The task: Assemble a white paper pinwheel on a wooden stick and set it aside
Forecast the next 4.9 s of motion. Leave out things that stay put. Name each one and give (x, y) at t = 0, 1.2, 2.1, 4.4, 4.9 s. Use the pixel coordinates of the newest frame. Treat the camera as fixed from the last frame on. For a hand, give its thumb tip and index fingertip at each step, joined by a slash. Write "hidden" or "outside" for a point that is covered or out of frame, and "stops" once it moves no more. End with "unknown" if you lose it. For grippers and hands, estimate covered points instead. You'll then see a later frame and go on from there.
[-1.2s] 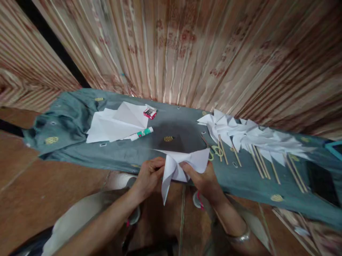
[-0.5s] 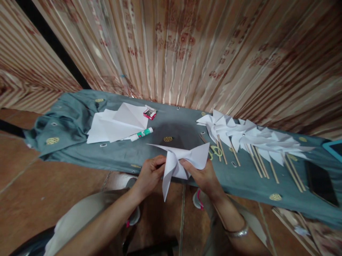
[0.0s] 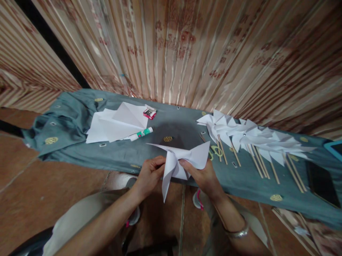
white paper pinwheel: (178, 160) (179, 158) (173, 175) (174, 177) (178, 167)
left hand: (178, 164)/(174, 177) (176, 162)/(177, 165) (171, 152)/(165, 165) unknown
right hand: (180, 160)/(178, 162) (181, 159)/(180, 160) (179, 176)/(172, 168) (187, 174)/(179, 165) (180, 162)/(178, 163)

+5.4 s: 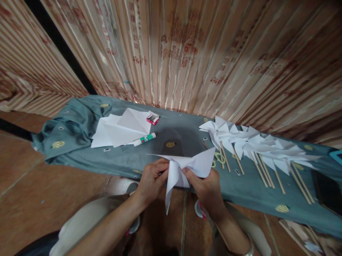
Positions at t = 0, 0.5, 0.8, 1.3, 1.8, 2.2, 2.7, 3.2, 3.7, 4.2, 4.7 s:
white paper pinwheel: (181, 168) (181, 165) (181, 166) (180, 164) (181, 162) (182, 161) (184, 158) (185, 166) (186, 158) (185, 168) (183, 167)
left hand: (177, 166)/(178, 182) (179, 166)/(178, 181) (179, 167)/(177, 179) (179, 165)/(175, 179) (178, 163)/(174, 177) (178, 163)/(176, 175) (180, 162)/(178, 173) (181, 167)/(178, 181) (181, 162)/(181, 172) (183, 170)/(180, 183) (178, 170)/(178, 180)
right hand: (183, 167)/(182, 165) (183, 166)/(181, 170) (183, 165)/(183, 167) (182, 164)/(182, 166) (182, 163)/(183, 164) (183, 163)/(183, 163) (183, 161)/(184, 161) (185, 168)/(185, 167) (186, 161)/(186, 159) (185, 170)/(185, 170) (183, 169)/(183, 168)

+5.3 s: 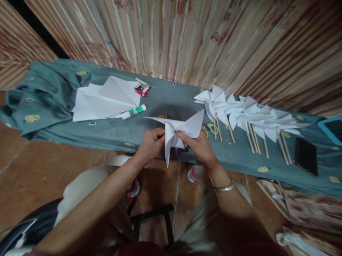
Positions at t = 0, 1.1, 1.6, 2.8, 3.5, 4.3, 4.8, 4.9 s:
white paper pinwheel: (176, 131) (177, 114) (174, 99) (176, 91) (200, 110) (198, 98) (205, 109) (207, 110)
wooden stick: hidden (167, 136) (164, 131) (168, 128) (180, 145) (175, 136) (179, 145) (180, 145)
left hand: (175, 134)/(173, 144) (175, 123)/(177, 122) (177, 108)/(176, 109) (175, 124)/(172, 123) (188, 145)/(189, 142) (180, 138)/(182, 134) (184, 148)/(186, 144) (184, 148)/(186, 145)
right hand: (177, 133)/(176, 133) (193, 120)/(190, 115) (164, 148)/(161, 145) (179, 136)/(175, 141) (211, 126)/(209, 102) (217, 127)/(205, 123) (215, 124)/(210, 105) (211, 125)/(203, 110)

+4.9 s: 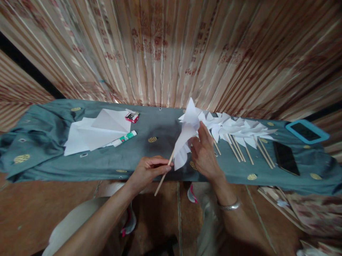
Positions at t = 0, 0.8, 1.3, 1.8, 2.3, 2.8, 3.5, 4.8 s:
white paper pinwheel: (186, 132) (174, 130) (180, 136) (177, 133) (177, 134) (175, 133) (180, 137) (180, 136)
left hand: (172, 169)/(174, 166) (170, 162)/(171, 159) (174, 170)/(175, 165) (173, 167)/(173, 162) (173, 167)/(174, 163) (172, 167)/(173, 162) (174, 171)/(175, 165) (175, 170)/(175, 165)
right hand: (194, 144)/(184, 132) (191, 150)/(180, 150) (193, 146)/(183, 133) (184, 154)/(171, 156) (205, 143)/(197, 127) (189, 153)/(177, 152) (199, 146)/(189, 132) (195, 149)/(182, 140)

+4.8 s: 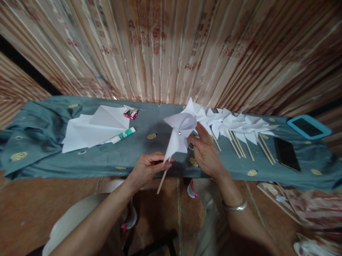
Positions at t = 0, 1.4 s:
white paper pinwheel: (180, 132) (179, 114)
wooden stick: (166, 169) (181, 141)
left hand: (174, 167)/(175, 161) (173, 142)/(170, 137)
right hand: (194, 145)/(181, 136) (177, 146)/(178, 152)

